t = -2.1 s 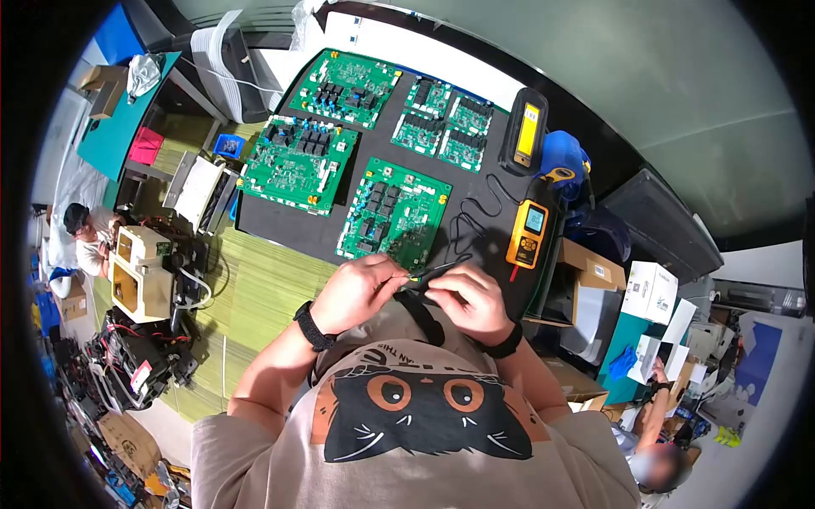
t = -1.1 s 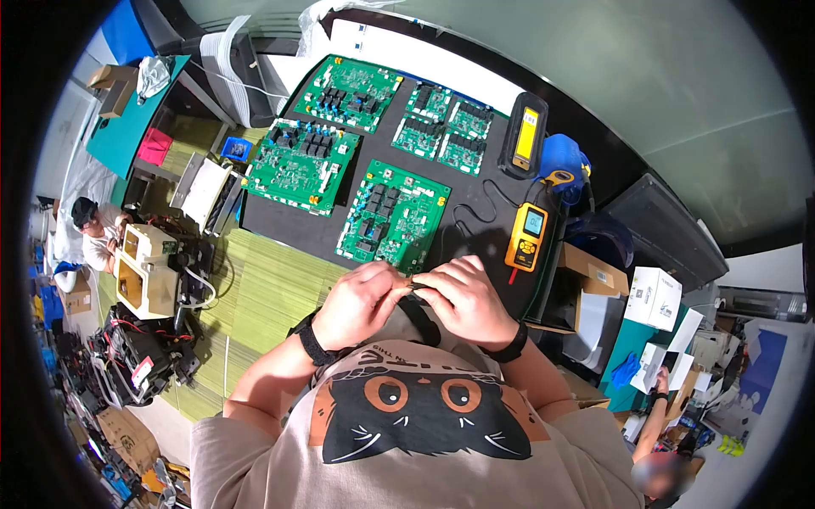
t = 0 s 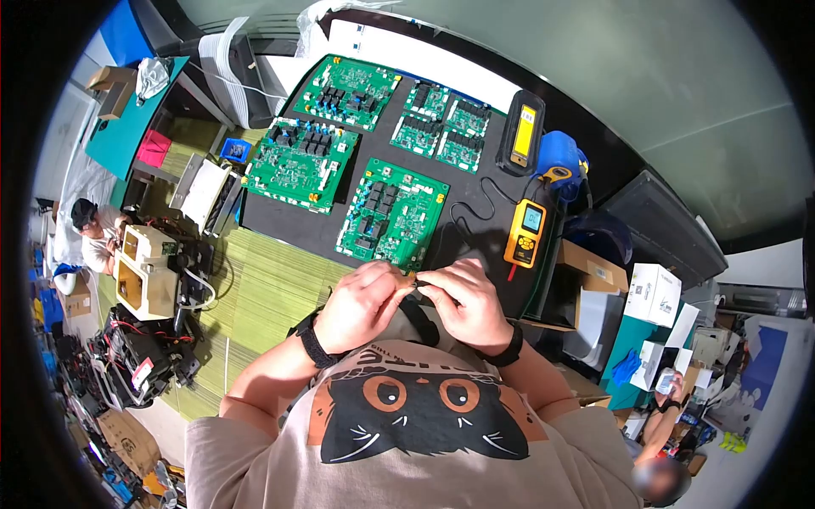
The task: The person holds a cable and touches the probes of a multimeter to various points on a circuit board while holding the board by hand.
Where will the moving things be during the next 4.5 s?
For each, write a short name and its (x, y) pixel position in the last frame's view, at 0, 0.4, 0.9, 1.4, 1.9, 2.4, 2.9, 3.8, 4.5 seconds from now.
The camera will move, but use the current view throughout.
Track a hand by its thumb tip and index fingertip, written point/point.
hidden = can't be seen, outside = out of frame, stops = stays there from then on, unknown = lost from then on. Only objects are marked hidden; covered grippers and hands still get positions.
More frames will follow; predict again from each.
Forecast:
black meter probe with cable: (420, 281) (419, 282) (420, 274) (430, 271) (425, 282) (441, 247) (414, 261) (414, 264) (413, 268)
left hand: (403, 291)/(405, 283) (406, 291)/(408, 282) (404, 288)/(401, 279) (406, 282)/(405, 273) (405, 284)/(407, 283) (325, 217)/(330, 220) stops
right hand: (429, 286)/(425, 276) (427, 289)/(424, 276) (428, 285)/(433, 255) (423, 283)/(421, 270) (415, 291)/(411, 273) (436, 251)/(437, 243) (408, 263)/(406, 260) (405, 268)/(407, 261) (405, 271)/(408, 266)

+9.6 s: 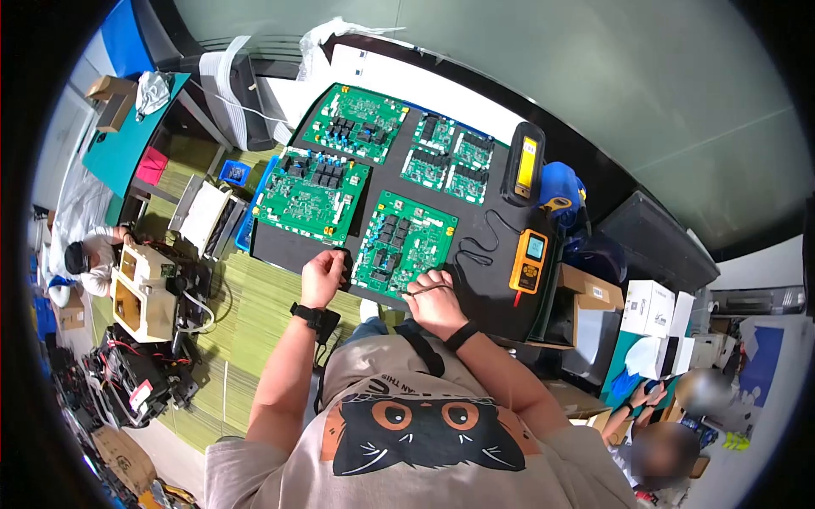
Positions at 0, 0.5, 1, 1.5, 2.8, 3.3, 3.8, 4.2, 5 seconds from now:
black meter probe with cable: (414, 294) (418, 291) (418, 295) (418, 294) (438, 304) (436, 305) (435, 304) stops
left hand: (343, 255)/(346, 257) (341, 254)/(345, 258) (340, 253)/(344, 261) (340, 254)/(343, 263) (340, 254)/(344, 261) (340, 254)/(344, 261) (340, 254)/(344, 261) (340, 255)/(344, 262) (370, 290)/(359, 249)
right hand: (406, 297)/(414, 296) (408, 298)/(414, 293) (407, 299)/(412, 295) (409, 298)/(414, 298) (430, 304)/(432, 303) (430, 306)/(429, 305) (428, 303)/(429, 304) stops

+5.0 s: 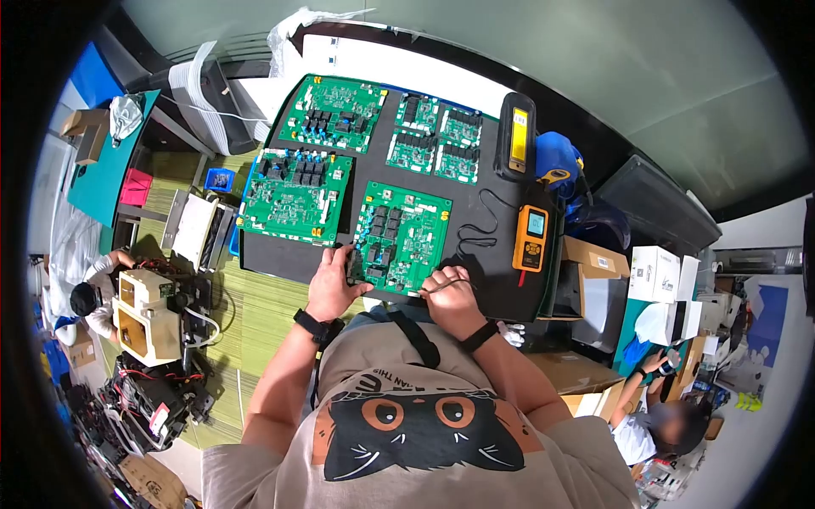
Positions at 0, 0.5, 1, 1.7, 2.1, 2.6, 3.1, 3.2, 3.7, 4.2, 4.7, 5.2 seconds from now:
black meter probe with cable: (433, 290) (449, 262) (441, 267) (437, 264) stops
left hand: (368, 288)/(351, 247) (365, 288)/(350, 247) (342, 258)/(343, 246) (342, 257)/(345, 248) (342, 257)/(345, 249) (342, 256)/(345, 249) (342, 257)/(346, 250) (342, 257)/(346, 250) (347, 259)/(346, 250) (372, 265)/(342, 248) stops
right hand: (425, 293)/(427, 290) (439, 265)/(440, 266) (431, 269)/(433, 268) stops

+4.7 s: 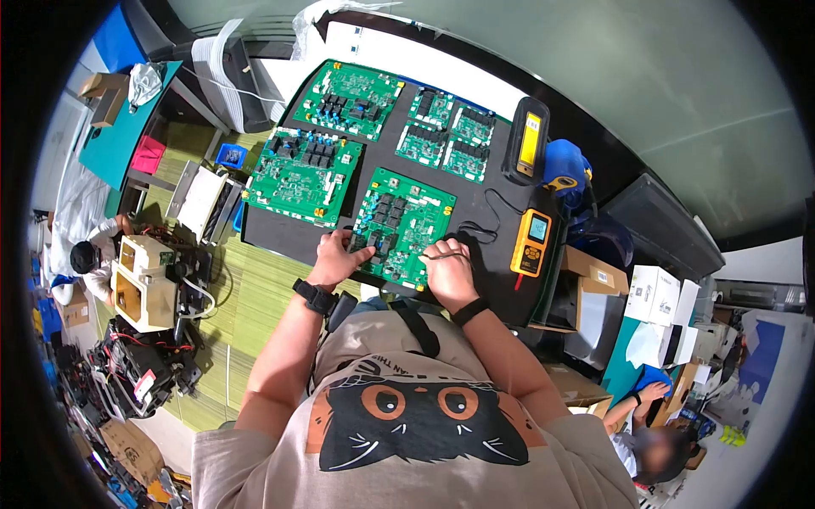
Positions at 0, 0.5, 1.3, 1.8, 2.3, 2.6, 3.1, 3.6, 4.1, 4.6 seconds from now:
black meter probe with cable: (434, 257) (433, 256) (432, 252) (433, 254) (434, 256) (435, 257) (435, 257) (437, 258) (421, 266) (420, 266)
right hand: (423, 261)/(428, 259) (423, 259)/(428, 259) (421, 257)/(424, 255) (423, 259)/(427, 257) (425, 260)/(429, 259) (426, 260)/(428, 260) (427, 260)/(427, 261) (428, 263)/(426, 261) (415, 272)/(411, 271) (413, 271)/(410, 269)

